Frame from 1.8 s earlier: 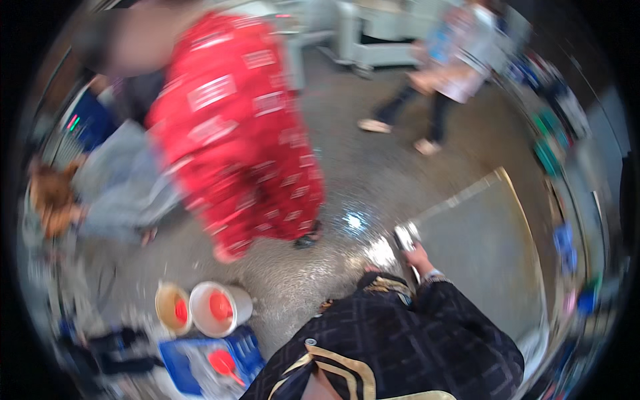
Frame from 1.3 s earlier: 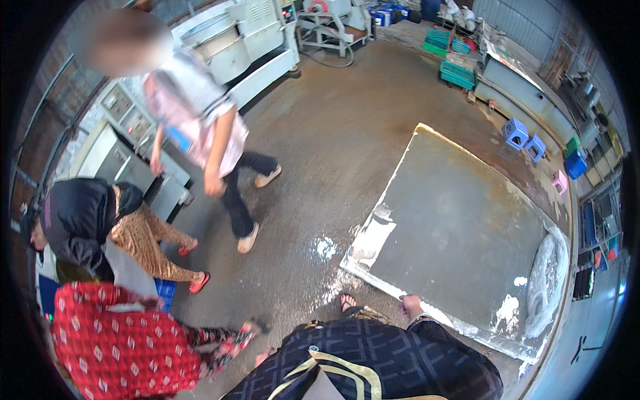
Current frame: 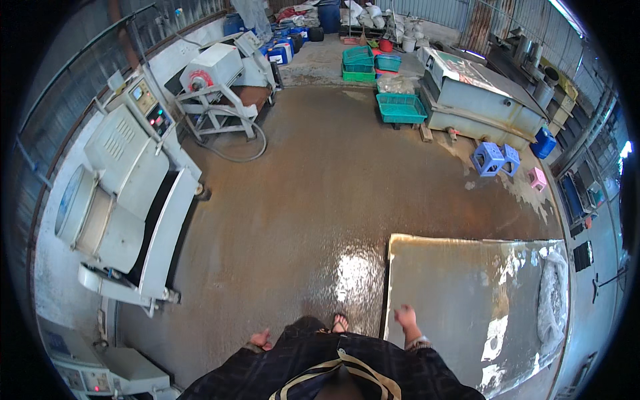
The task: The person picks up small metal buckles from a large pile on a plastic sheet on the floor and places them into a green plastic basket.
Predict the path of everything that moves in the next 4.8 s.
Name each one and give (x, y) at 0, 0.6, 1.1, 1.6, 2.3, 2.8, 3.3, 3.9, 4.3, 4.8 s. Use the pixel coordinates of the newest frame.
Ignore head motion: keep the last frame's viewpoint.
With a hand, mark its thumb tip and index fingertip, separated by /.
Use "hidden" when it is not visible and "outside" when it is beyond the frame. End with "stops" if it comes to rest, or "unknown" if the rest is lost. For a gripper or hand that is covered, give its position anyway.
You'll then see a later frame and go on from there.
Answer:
blue basket nested in a green basket: (388, 61) (388, 61) (388, 61) (388, 61) (388, 61) (379, 58) (379, 54) (387, 35) (384, 47) (377, 61)
green plastic basket: (388, 67) (388, 67) (388, 67) (388, 67) (388, 67) (388, 67) (383, 60) (392, 37) (378, 43) (363, 51)
left hand: (269, 328)/(268, 337) (272, 159)/(272, 173) (285, 134)/(283, 146) (311, 78)/(309, 85) (370, 56)/(367, 60) (379, 64)/(378, 65) (377, 59)/(378, 60) (381, 40)/(384, 41) (369, 50)/(374, 54) (363, 64)/(366, 70)
right hand: (392, 309)/(400, 306) (390, 239)/(396, 245) (380, 128)/(388, 130) (376, 117)/(378, 124) (391, 65)/(392, 69) (379, 64)/(378, 69) (384, 60)/(382, 62) (388, 41)/(387, 42) (373, 54)/(375, 55) (363, 73)/(359, 71)

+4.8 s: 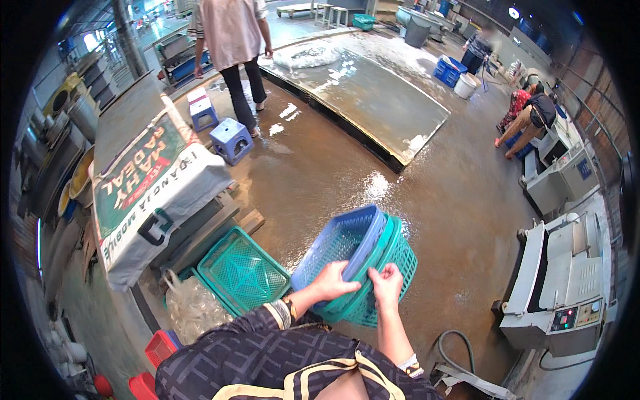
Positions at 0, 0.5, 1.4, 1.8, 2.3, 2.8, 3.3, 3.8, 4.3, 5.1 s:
blue basket nested in a green basket: (340, 252) (356, 125) (319, 86) (303, 74) (306, 66) (316, 64) (321, 62) (323, 65) (320, 76) (325, 74)
green plastic basket: (385, 275) (426, 205) (392, 138) (390, 125) (363, 87) (352, 67) stops
left hand: (357, 286)/(355, 272) (341, 139)/(337, 128) (317, 98)/(319, 89) (299, 81)/(302, 75) (300, 66)/(303, 63) (308, 55)/(311, 54) (298, 60)/(296, 65) (305, 62)/(300, 66) (306, 74)/(302, 79) (329, 97)/(326, 97)
right hand: (369, 269)/(379, 272) (453, 200)/(458, 206) (403, 118)/(405, 125) (391, 100)/(393, 108) (366, 68)/(367, 75) (336, 65)/(336, 72) (337, 62)/(342, 63) (338, 65)/(342, 66) (357, 92)/(369, 100) (343, 147)/(341, 156)

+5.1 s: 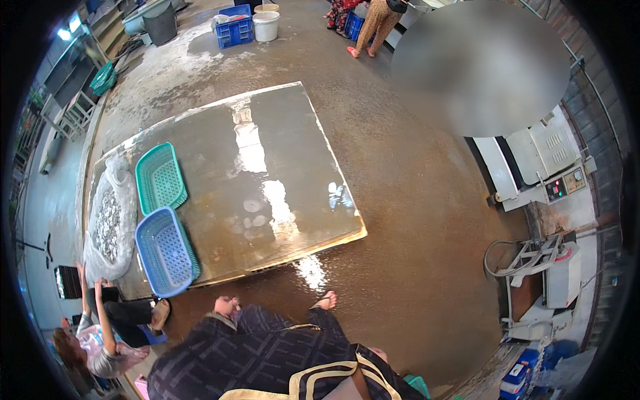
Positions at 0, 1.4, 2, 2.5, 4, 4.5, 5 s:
translucent white sheet: (110, 222) (110, 222) (110, 222) (110, 222) (110, 222) (116, 211) (120, 196)
left hand: (237, 301)/(232, 301) (337, 143)/(334, 149) (292, 55)/(287, 59) (257, 49)/(257, 57) (107, 120)/(108, 126) (129, 169)/(126, 177) (141, 160)/(139, 171)
right hand: (367, 348)/(370, 347) (426, 103)/(425, 105) (348, 50)/(350, 52) (257, 22)/(256, 24) (109, 102)/(109, 107) (110, 179)/(112, 187) (107, 168)/(108, 175)

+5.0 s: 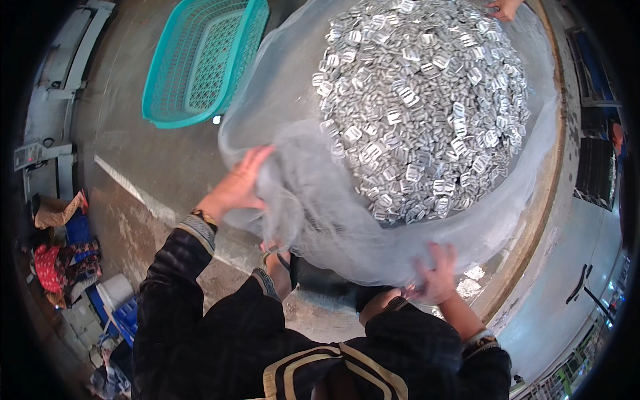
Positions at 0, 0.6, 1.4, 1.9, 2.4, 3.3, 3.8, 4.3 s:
green plastic basket: (203, 60) (203, 60) (182, 75) (206, 99) (204, 110) stops
translucent white sheet: (390, 145) (382, 147) (393, 133) (399, 147) (396, 143) (368, 145) stops
handful of metal buckles: hidden hidden hidden hidden (311, 176) (298, 159) (288, 159) (290, 165)
handful of metal buckles: hidden hidden hidden hidden hidden hidden (326, 186) (321, 200)
left hand: (263, 193)/(274, 156) (237, 254)/(243, 243) (181, 149)/(176, 119) (204, 188)/(210, 154) (309, 205)/(324, 182) (300, 166)/(295, 156) (288, 174)/(288, 162) (292, 170)/(290, 163)
right hand: (407, 288)/(411, 258) (385, 294)/(386, 282) (427, 289)/(455, 271) (438, 274)/(443, 271) (443, 266)/(453, 262) (310, 183)/(318, 175) (321, 187)/(324, 182) (318, 200)/(321, 190)

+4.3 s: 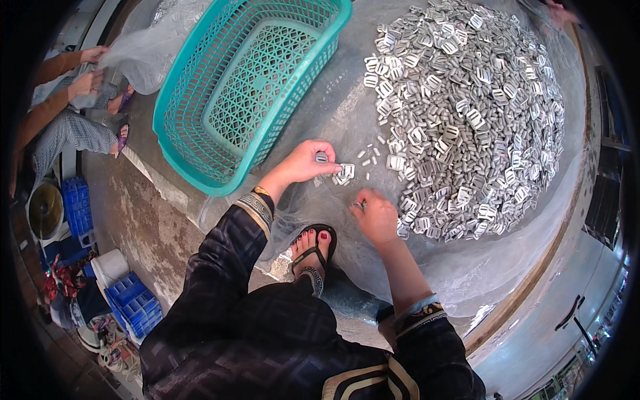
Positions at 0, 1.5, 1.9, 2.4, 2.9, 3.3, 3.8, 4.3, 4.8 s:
handful of metal buckles: (328, 162) (359, 196) (361, 186) (225, 78) (233, 74) stops
handful of metal buckles: (361, 206) (394, 212) (404, 205) (392, 218) (420, 218) (442, 193) (396, 193) (415, 190) (394, 194)
handful of metal buckles: hidden hidden hidden hidden (380, 144) (374, 150) (367, 159) (343, 181) (342, 177)
left hand: (335, 170)/(333, 161) (365, 209)/(360, 198) (359, 194)/(366, 180) (343, 114)/(342, 92) (386, 136)/(389, 132) (389, 121)/(416, 109) (373, 166)/(370, 158) (349, 190)/(348, 179) (352, 188)/(348, 173)
right hand: (358, 205)/(362, 195) (388, 214)/(392, 208) (397, 216)/(399, 202) (389, 234)/(387, 219) (427, 203)/(414, 202) (447, 177)/(444, 172) (385, 194)/(395, 186) (401, 194)/(406, 181) (384, 194)/(392, 184)

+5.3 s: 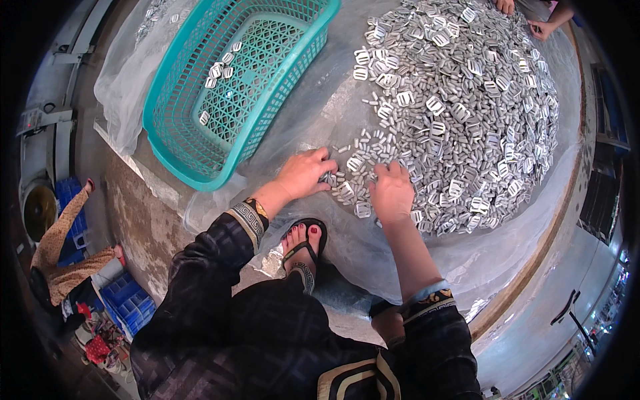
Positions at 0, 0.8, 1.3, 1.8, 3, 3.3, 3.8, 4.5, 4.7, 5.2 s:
handful of metal buckles: (392, 190) (405, 192) (409, 187) hidden (362, 180) (211, 82) (232, 74) stops
handful of metal buckles: (327, 178) (304, 169) (249, 71) (232, 85) stops
few metal buckles: hidden hidden hidden hidden hidden hidden hidden (342, 155) (335, 172) (345, 164)
few metal buckles: hidden hidden hidden hidden hidden hidden hidden (368, 215) (405, 202) hidden
left hand: (326, 186)/(332, 170) (314, 154)/(317, 153) (271, 88)/(250, 65) (351, 166)/(344, 160) (355, 153)/(371, 161) (180, 74)/(193, 64) (357, 189)/(356, 180) (348, 160)/(348, 153) (343, 174)/(342, 169) (347, 172)/(353, 160)
right hand: (376, 184)/(377, 170) (413, 180)/(398, 170) (411, 177)/(405, 167) (380, 205)/(384, 195) (347, 182)/(359, 162) (434, 158)/(446, 143) (393, 211)/(399, 205) (370, 215)/(373, 207) (396, 201)/(401, 197) (390, 182)/(397, 169)

